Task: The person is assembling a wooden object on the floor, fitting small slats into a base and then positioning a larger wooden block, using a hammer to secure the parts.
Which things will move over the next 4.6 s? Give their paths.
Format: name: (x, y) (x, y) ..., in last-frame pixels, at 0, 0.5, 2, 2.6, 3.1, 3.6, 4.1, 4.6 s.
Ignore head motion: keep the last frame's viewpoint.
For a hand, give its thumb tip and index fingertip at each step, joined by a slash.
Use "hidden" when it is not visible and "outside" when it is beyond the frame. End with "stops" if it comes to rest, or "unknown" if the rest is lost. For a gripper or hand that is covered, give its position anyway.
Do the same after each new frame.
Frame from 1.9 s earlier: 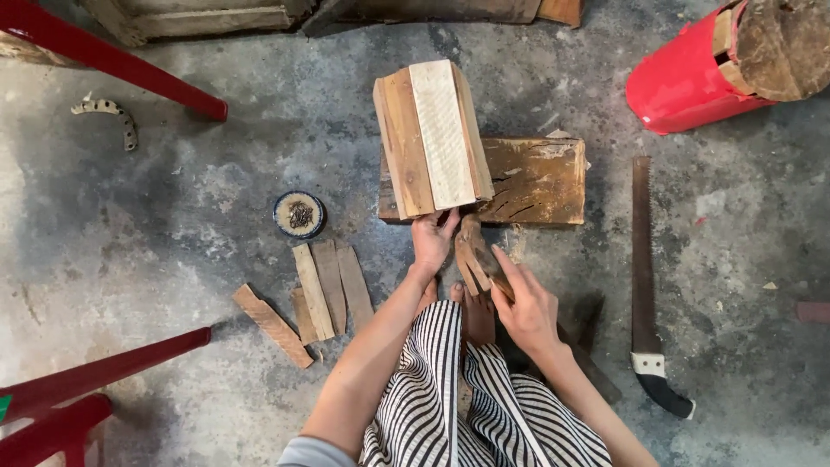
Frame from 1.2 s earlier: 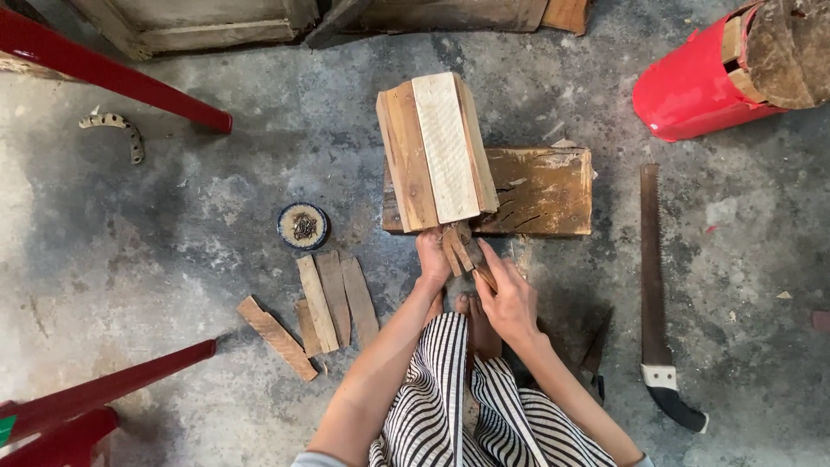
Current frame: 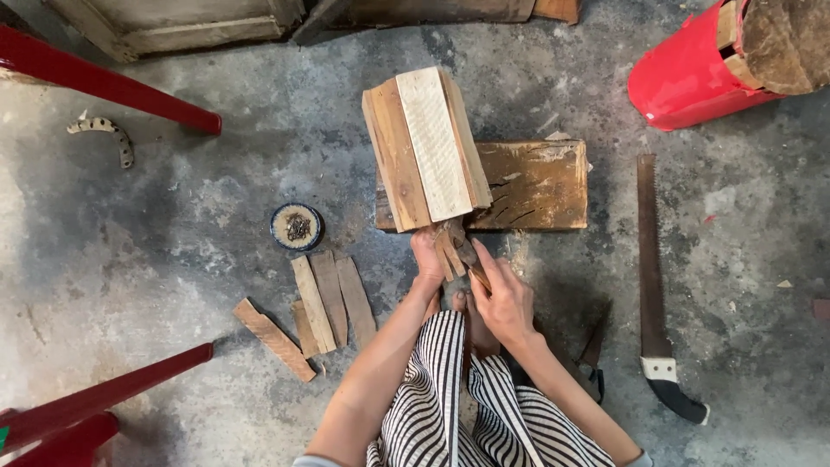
rusty claw hammer: (466, 258) (551, 306) (558, 297) (558, 297) (558, 297) (558, 297) (559, 328) (562, 328)
left hand: (450, 225)/(443, 238) (452, 220)/(445, 219) (457, 216)/(444, 234) (452, 213)/(444, 232) (457, 213)/(446, 234) (458, 213)/(445, 234) (450, 218)/(442, 213) (450, 219)/(440, 217)
right hand: (472, 275)/(474, 244) (557, 334)/(564, 305) (453, 219)/(467, 227) (453, 217)/(466, 226) (455, 217)/(469, 226) (459, 220)/(460, 220) (558, 360)/(585, 343) (570, 362)/(582, 343)

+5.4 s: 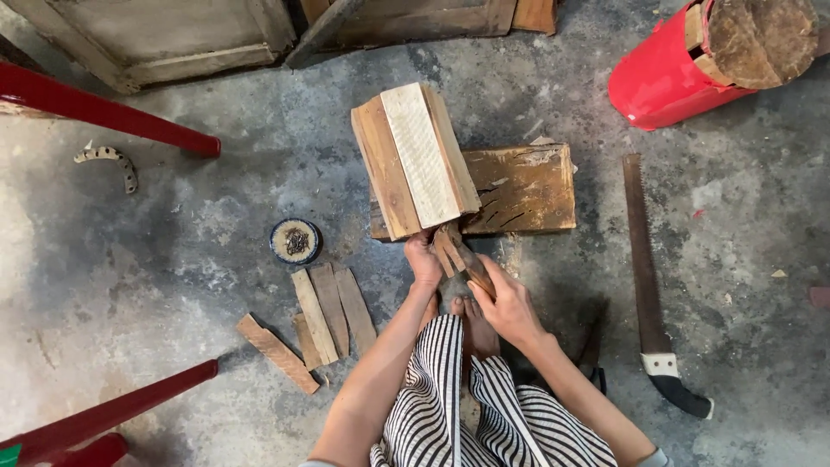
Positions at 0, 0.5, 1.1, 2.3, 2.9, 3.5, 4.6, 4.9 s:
rusty claw hammer: (468, 263) (468, 261) (468, 262) (466, 261) (481, 280) (572, 349) hidden hidden
right hand: (471, 286)/(477, 259) (472, 281)/(476, 255) (473, 282)/(477, 253) (470, 279)/(476, 252) (481, 301)/(488, 272) (579, 384)/(589, 359) (463, 210)/(466, 158) (464, 208)/(471, 164)

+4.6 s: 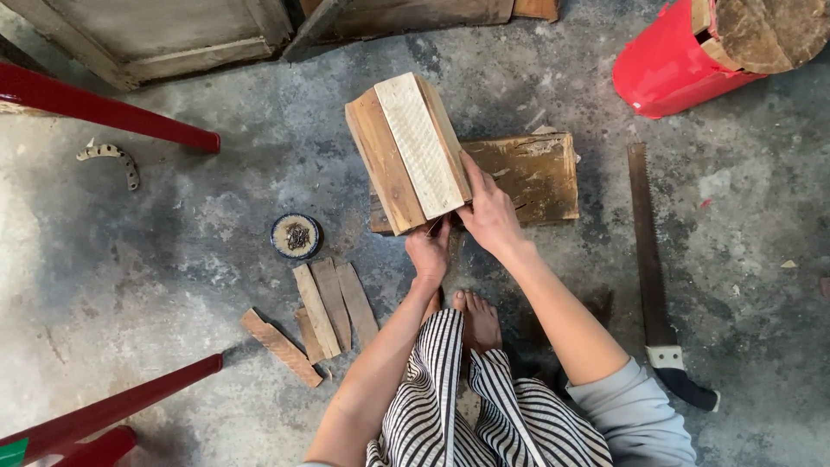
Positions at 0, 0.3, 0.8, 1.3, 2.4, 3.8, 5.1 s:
wooden slat bucket: (407, 153) (410, 152) (411, 152) (414, 147) (418, 147) (430, 139) (426, 145)
left hand: (448, 217)/(439, 240) (450, 219)/(438, 239) (449, 218)/(442, 233) (447, 224)/(439, 226) (432, 224)/(416, 214) (433, 211)/(426, 208) (438, 215)/(422, 203)
right hand: (461, 204)/(462, 151) (461, 202)/(468, 157) (470, 202)/(470, 169) (474, 200)/(472, 168) (474, 193)/(472, 171) (484, 187)/(481, 170) (463, 218)/(461, 212)

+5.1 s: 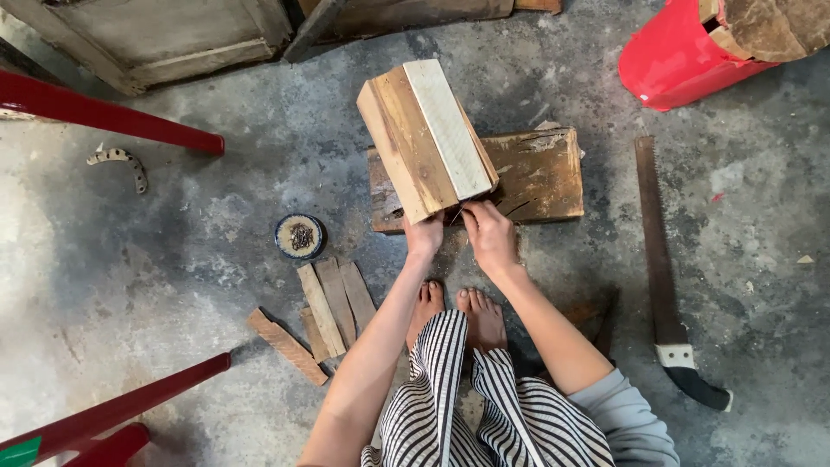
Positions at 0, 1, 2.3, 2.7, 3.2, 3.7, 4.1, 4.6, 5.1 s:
wooden slat bucket: (427, 139) (432, 138) (422, 138) (422, 136) (423, 136) (477, 123) (486, 121) stops
left hand: (440, 209)/(424, 198) (446, 209)/(439, 201) (442, 204)/(419, 193) (441, 209)/(419, 196) (441, 211)/(421, 195) (476, 197)/(467, 192) (489, 189)/(475, 181) stops
right hand: (464, 213)/(462, 206) (458, 209)/(466, 217) (486, 205)/(508, 188) (467, 189)/(477, 159) (472, 190)/(480, 160) (510, 186)/(519, 175) (519, 184)/(531, 179) (516, 183)/(532, 179) (513, 182)/(533, 165)

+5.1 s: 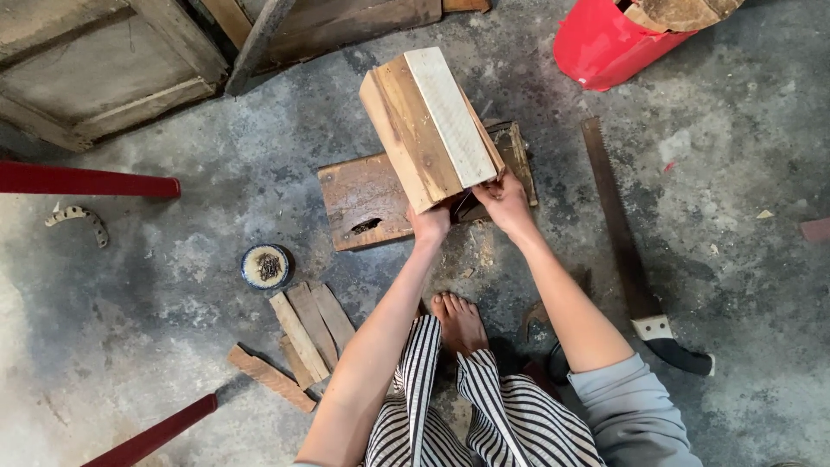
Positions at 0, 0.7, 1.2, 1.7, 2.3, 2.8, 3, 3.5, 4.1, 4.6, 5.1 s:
wooden slat bucket: (432, 128) (428, 129) (426, 132) (428, 132) (424, 135) (425, 137) (422, 138) (424, 135) (415, 138) (418, 137) (424, 138)
rusty claw hammer: (542, 324) (542, 324) (542, 324) (542, 324) (542, 324) (542, 324) (542, 324) (542, 324) (553, 327) (531, 293) (474, 239)
left hand: (449, 196)/(432, 188) (449, 201)/(429, 190) (448, 201)/(426, 188) (448, 202)/(428, 191) (443, 200)/(429, 196) (445, 203)/(431, 198) (448, 196)/(428, 193) (438, 198)/(426, 190) (437, 217)/(422, 202) (445, 201)/(422, 199) (452, 205)/(435, 199)
right hand: (469, 186)/(487, 166) (538, 315)/(539, 301) (464, 209)/(465, 195) (462, 202)/(465, 199) (462, 203)/(470, 204) (463, 203)/(473, 207) (464, 202)/(472, 204) (489, 214)/(489, 205) (558, 348)/(574, 332) (530, 310)/(542, 288) (485, 255)/(487, 228)

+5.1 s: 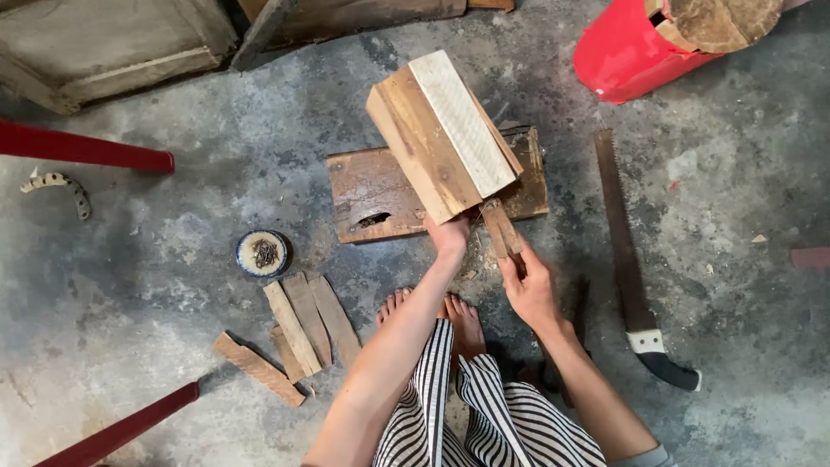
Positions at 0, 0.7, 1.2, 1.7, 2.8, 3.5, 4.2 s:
rusty claw hammer: (507, 243) (506, 235) (509, 234) (507, 235) (553, 321) (554, 314) (554, 314)
right hand: (506, 259)/(509, 231) (498, 248)/(496, 237) (501, 248)/(500, 256) (504, 249)/(498, 253) (550, 335)/(558, 309) (499, 180)/(505, 143) (498, 175)/(501, 152)

